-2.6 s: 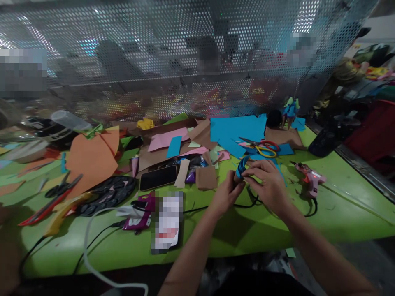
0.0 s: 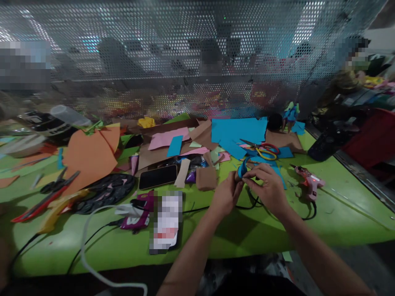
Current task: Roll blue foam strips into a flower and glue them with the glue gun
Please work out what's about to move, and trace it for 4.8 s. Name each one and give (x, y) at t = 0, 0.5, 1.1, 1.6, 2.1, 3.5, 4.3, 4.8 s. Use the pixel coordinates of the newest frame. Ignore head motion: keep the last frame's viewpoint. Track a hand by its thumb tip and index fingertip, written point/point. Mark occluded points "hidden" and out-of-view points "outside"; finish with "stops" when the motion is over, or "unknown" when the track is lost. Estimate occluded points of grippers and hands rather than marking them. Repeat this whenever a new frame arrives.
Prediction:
rolled blue foam flower: (241, 170) (242, 171) (241, 170) (242, 170) (233, 168) (231, 165) (233, 175) (233, 173)
left hand: (242, 182)/(240, 181) (243, 182)/(239, 179) (242, 180)/(239, 180) (241, 182)/(238, 179) (227, 170)/(240, 179) (241, 186)/(233, 174) (232, 176)/(224, 184) (231, 168)/(231, 169)
right hand: (245, 177)/(244, 178) (245, 177)/(245, 179) (245, 177)/(245, 176) (246, 177)/(246, 180) (258, 173)/(255, 174) (255, 175)/(255, 177) (269, 166)/(270, 165) (257, 176)/(261, 177)

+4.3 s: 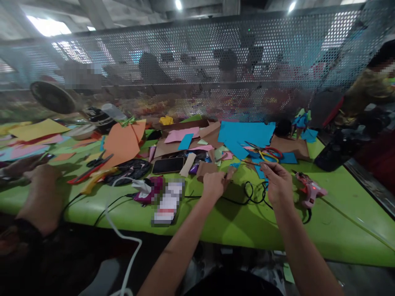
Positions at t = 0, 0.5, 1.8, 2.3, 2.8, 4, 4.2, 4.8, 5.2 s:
rolled blue foam flower: (231, 172) (231, 170) (231, 170) (231, 171) (225, 163) (235, 160) (236, 162) (244, 172) (246, 180)
left hand: (230, 173)/(222, 180) (226, 162)/(227, 164) (222, 158)/(218, 155) (231, 172)/(226, 170) (228, 167)/(227, 166) (239, 171)/(234, 165) (240, 172)/(234, 166) (237, 176)/(238, 165) (238, 173)/(244, 168)
right hand: (261, 165)/(263, 164) (249, 172)/(253, 175) (265, 168)/(266, 182) (262, 167)/(260, 178) (258, 167)/(257, 177) (247, 172)/(243, 163) (248, 170)/(245, 164) (249, 175)/(247, 168) (248, 182)/(244, 172)

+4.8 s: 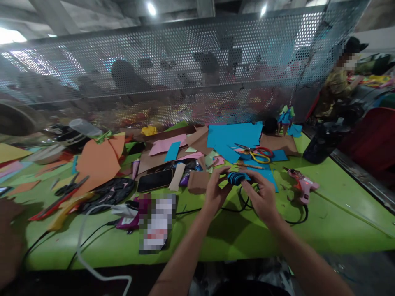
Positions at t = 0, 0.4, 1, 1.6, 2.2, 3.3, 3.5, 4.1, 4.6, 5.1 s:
rolled blue foam flower: (237, 178) (241, 188) (241, 189) (242, 188) (242, 187) (232, 170) (233, 170) (236, 171) (237, 172) (239, 174)
left hand: (231, 183)/(230, 171) (232, 181)/(237, 175) (233, 182)/(239, 177) (232, 183)/(240, 177) (232, 182)/(238, 175) (234, 180)/(232, 178) (234, 181)/(232, 178) (236, 182)/(235, 177) (236, 183)/(235, 179) (234, 183)/(235, 182)
right hand: (243, 181)/(240, 175) (242, 189)/(238, 180) (242, 187)/(237, 183) (242, 186)/(237, 184) (246, 184)/(242, 184) (243, 179)/(239, 177) (241, 180)/(236, 177) (243, 178)/(239, 180) (242, 179)/(241, 181) (240, 179)/(242, 183)

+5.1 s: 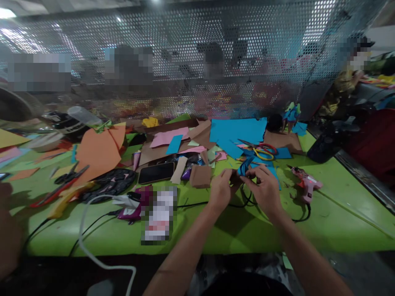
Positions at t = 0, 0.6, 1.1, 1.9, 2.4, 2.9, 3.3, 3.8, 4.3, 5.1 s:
rolled blue foam flower: (243, 169) (241, 168) (235, 165) (228, 164) (226, 169) stops
small shiny purple packet: (186, 173) (186, 173) (186, 173) (186, 173) (186, 173) (186, 173) (186, 174) (186, 176) (198, 172) (220, 166)
small brown square sheet: (201, 176) (201, 176) (201, 176) (201, 176) (201, 176) (201, 176) (205, 177) (213, 180) (206, 157) (208, 160)
left hand: (237, 179)/(238, 177) (237, 179)/(236, 176) (240, 177)/(233, 176) (231, 174)/(227, 174) (229, 172)/(225, 165) (231, 176)/(233, 180) (199, 175)/(193, 168) (209, 179)/(202, 168) (196, 154)/(193, 149) (219, 171)/(220, 164)
right hand: (244, 175)/(245, 179) (245, 174)/(243, 174) (246, 175)/(243, 174) (258, 168)/(254, 165) (257, 167)/(254, 175) (248, 189)/(238, 181) (254, 193)/(249, 189) (257, 198)/(252, 194) (258, 202)/(253, 200) (245, 173)/(241, 170)

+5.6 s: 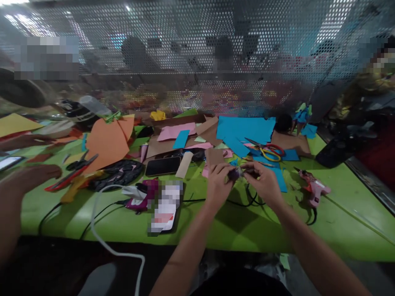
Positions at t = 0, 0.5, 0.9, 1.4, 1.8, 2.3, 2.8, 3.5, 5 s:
small shiny purple packet: (235, 173) (239, 175) (239, 176) (239, 178) (240, 176) (240, 179) (238, 179) (236, 177) (203, 170)
left hand: (232, 176)/(236, 169) (237, 177)/(238, 172) (235, 177)/(237, 176) (236, 178)/(238, 177) (240, 179)/(238, 174) (238, 179)/(238, 174) (240, 178)/(235, 177) (239, 177)/(231, 178) (207, 169)/(203, 162)
right hand: (244, 174)/(241, 169) (246, 174)/(244, 173) (241, 177)/(240, 173) (242, 177)/(243, 178) (243, 176)/(242, 176) (243, 177)/(242, 177) (240, 179)/(240, 179) (240, 180)/(240, 178) (253, 167)/(252, 172)

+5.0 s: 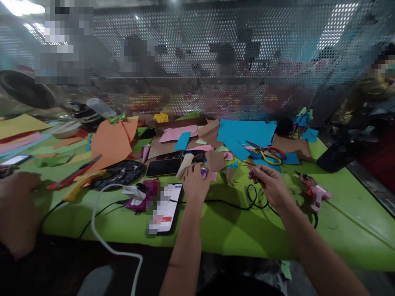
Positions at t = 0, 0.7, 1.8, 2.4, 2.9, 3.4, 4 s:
left hand: (208, 170)/(204, 164) (236, 161)/(237, 155) (231, 165)/(232, 162) (230, 165)/(231, 162) (245, 172)/(246, 169) (248, 175)/(247, 176) (245, 175)/(245, 176)
right hand: (252, 169)/(252, 174) (253, 171)/(255, 171) (253, 170)/(256, 169) (258, 166)/(257, 166) (259, 164)/(257, 167) (254, 169)/(255, 173) (248, 172)/(249, 174)

